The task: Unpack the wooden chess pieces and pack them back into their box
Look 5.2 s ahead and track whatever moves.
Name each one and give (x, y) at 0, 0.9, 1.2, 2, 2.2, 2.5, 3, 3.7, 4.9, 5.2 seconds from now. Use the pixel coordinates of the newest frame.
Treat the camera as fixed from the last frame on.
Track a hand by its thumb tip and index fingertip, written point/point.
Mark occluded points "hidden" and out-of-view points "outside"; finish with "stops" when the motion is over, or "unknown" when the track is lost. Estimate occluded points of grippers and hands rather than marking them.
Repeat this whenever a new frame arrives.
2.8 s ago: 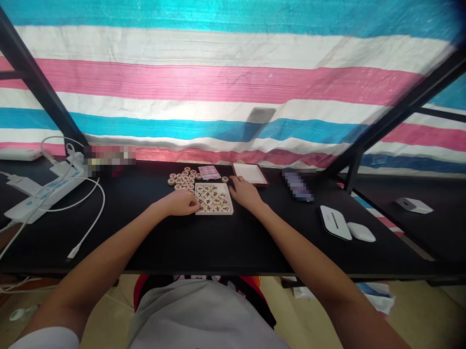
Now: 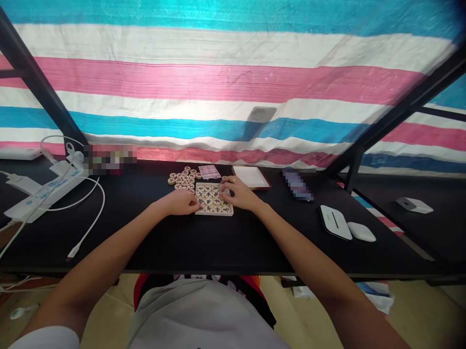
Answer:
round wooden chess piece: (223, 190) (224, 186) (232, 180) hidden hidden hidden hidden (220, 180) stops
right hand: (221, 194)/(221, 194) (225, 187)/(222, 184) (231, 180)/(234, 181) (229, 184)/(229, 183) (229, 184)/(229, 183) (229, 185)/(228, 182) (229, 185)/(225, 183) (229, 186)/(223, 184) (227, 185)/(222, 183) (221, 195)/(218, 191)

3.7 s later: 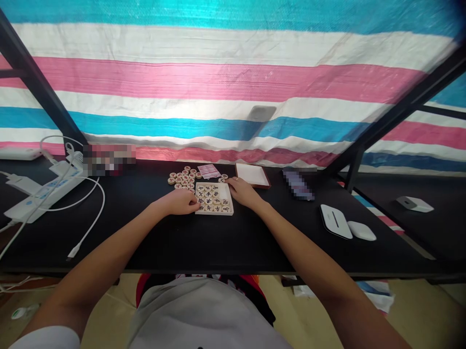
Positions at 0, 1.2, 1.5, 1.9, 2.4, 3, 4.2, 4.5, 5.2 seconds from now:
round wooden chess piece: (216, 188) (216, 188) (216, 188) (217, 187) (220, 189) (226, 187) (229, 181) (223, 180) hidden
right hand: (229, 186)/(223, 183) (227, 185)/(223, 182) (221, 194)/(218, 191) (222, 192)/(215, 188) (221, 193)/(217, 188) (224, 191)/(224, 187) (230, 185)/(226, 184) (232, 186)/(222, 181) (220, 194)/(217, 191)

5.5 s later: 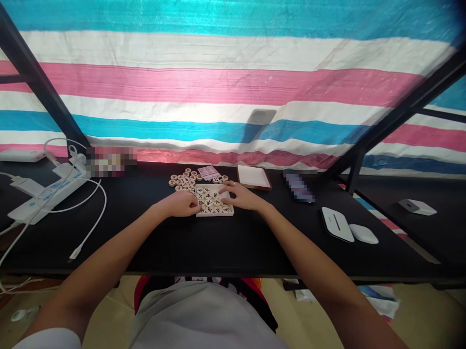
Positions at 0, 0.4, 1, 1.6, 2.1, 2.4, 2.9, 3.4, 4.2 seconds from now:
round wooden chess piece: (216, 196) (216, 196) (221, 196) (225, 186) (231, 184) (228, 183) hidden hidden hidden
round wooden chess piece: hidden hidden hidden hidden (208, 190) (208, 190) (208, 190) (208, 190) (217, 191)
right hand: (221, 201)/(219, 195) (220, 198)/(219, 194) (222, 200)/(220, 195) (223, 189)/(222, 184) (230, 187)/(229, 182) (228, 187)/(226, 185) (231, 187)/(222, 182) (233, 189)/(220, 183) (224, 190)/(218, 188)

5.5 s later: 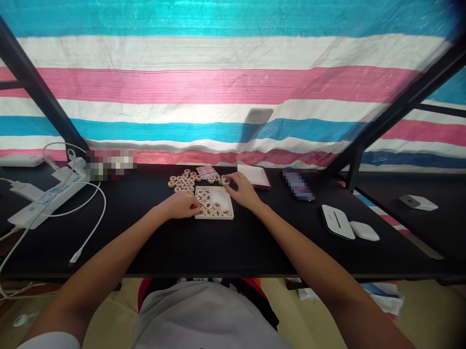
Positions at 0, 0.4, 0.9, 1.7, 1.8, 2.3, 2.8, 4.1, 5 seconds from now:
round wooden chess piece: (216, 206) (216, 206) (216, 206) (216, 206) (216, 205) (216, 203) (217, 200) (228, 185) (223, 183)
right hand: (226, 186)/(223, 179) (225, 186)/(224, 185) (222, 190)/(215, 187) (222, 194)/(220, 191) (218, 201)/(217, 198) (216, 206)/(216, 203) (217, 205)/(216, 198) (227, 189)/(225, 186) (227, 189)/(218, 182)

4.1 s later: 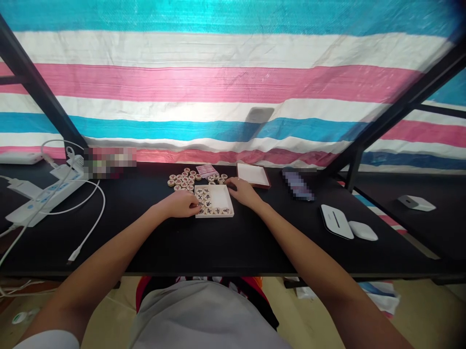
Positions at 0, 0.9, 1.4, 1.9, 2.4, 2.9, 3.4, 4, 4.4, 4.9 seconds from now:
round wooden chess piece: (226, 211) (226, 211) (226, 211) (226, 211) (226, 211) (226, 211) (226, 211) (217, 207) (217, 207) (217, 197)
right hand: (227, 188)/(224, 185) (227, 188)/(217, 181) (229, 188)/(222, 185) (227, 189)/(217, 185) (222, 195)/(213, 181) (224, 191)/(215, 181) (218, 200)/(212, 192) (219, 207)/(212, 193) (219, 212)/(212, 194) (219, 201)/(215, 192)

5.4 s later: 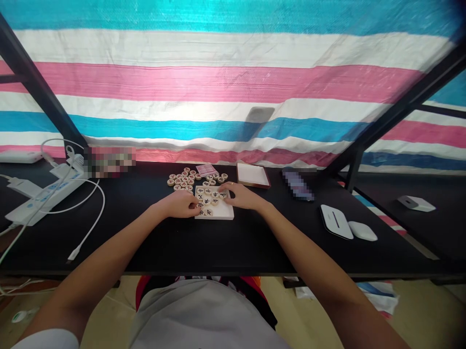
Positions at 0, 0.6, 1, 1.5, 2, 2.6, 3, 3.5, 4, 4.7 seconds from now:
round wooden chess piece: (222, 196) (222, 192) (226, 181) (225, 183) hidden hidden hidden hidden hidden hidden
round wooden chess piece: (214, 201) (214, 201) (214, 201) (214, 201) (214, 201) (214, 201) (213, 203) (213, 203) (215, 196) (220, 190)
right hand: (225, 200)/(218, 193) (222, 196)/(217, 191) (225, 185)/(224, 180) (229, 187)/(224, 185) (227, 185)/(221, 183) (216, 199)/(211, 194) (217, 201)/(210, 195) (216, 200)/(214, 198) (216, 202)/(214, 202) (221, 192)/(217, 190)

